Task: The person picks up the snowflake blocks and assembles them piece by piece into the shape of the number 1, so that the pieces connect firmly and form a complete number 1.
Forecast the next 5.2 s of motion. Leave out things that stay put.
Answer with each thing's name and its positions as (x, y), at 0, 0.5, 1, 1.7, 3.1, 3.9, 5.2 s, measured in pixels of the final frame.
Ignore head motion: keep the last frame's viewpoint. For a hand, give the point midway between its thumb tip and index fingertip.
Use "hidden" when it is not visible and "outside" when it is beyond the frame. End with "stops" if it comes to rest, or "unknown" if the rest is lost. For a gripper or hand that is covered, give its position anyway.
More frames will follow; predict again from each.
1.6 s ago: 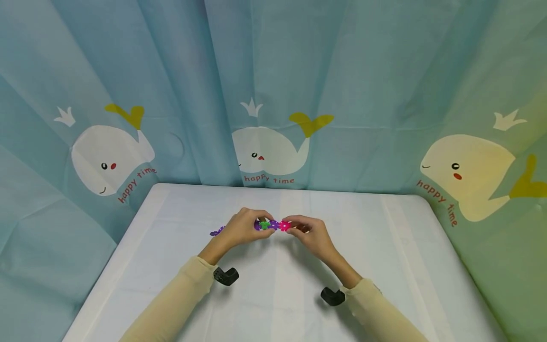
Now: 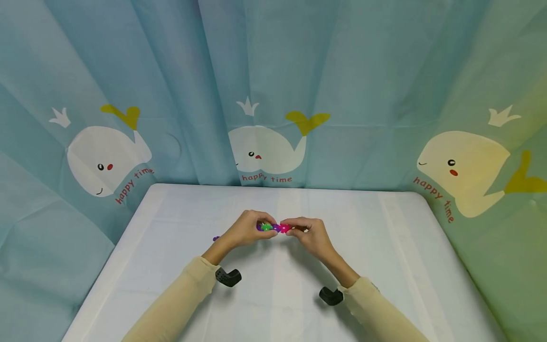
pink snowflake block: (285, 228) (283, 224) (283, 223) (285, 223) (286, 222) (291, 205) (294, 201)
multicolored snowflake block chain: (260, 227) (260, 225) (260, 230) (258, 246) (270, 252) (284, 237) (291, 228)
left hand: (287, 231) (287, 228) (287, 228) (285, 235) (288, 238) (297, 223) (303, 216)
right hand: (293, 228) (296, 224) (295, 223) (298, 222) (297, 222) (303, 206) (306, 200)

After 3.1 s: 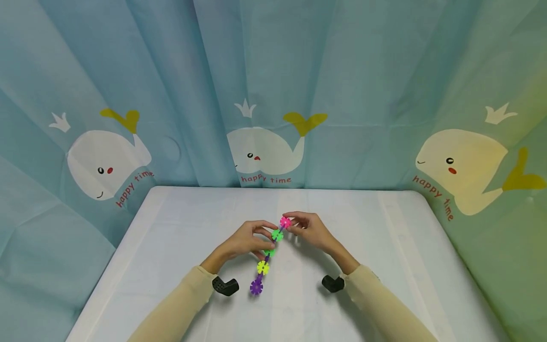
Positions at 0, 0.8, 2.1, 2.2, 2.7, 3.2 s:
pink snowflake block: (285, 222) (290, 206) stops
multicolored snowflake block chain: (270, 253) (283, 237) (291, 228) stops
left hand: (287, 239) (296, 223) (302, 216) stops
right hand: (296, 222) (302, 207) (305, 201) stops

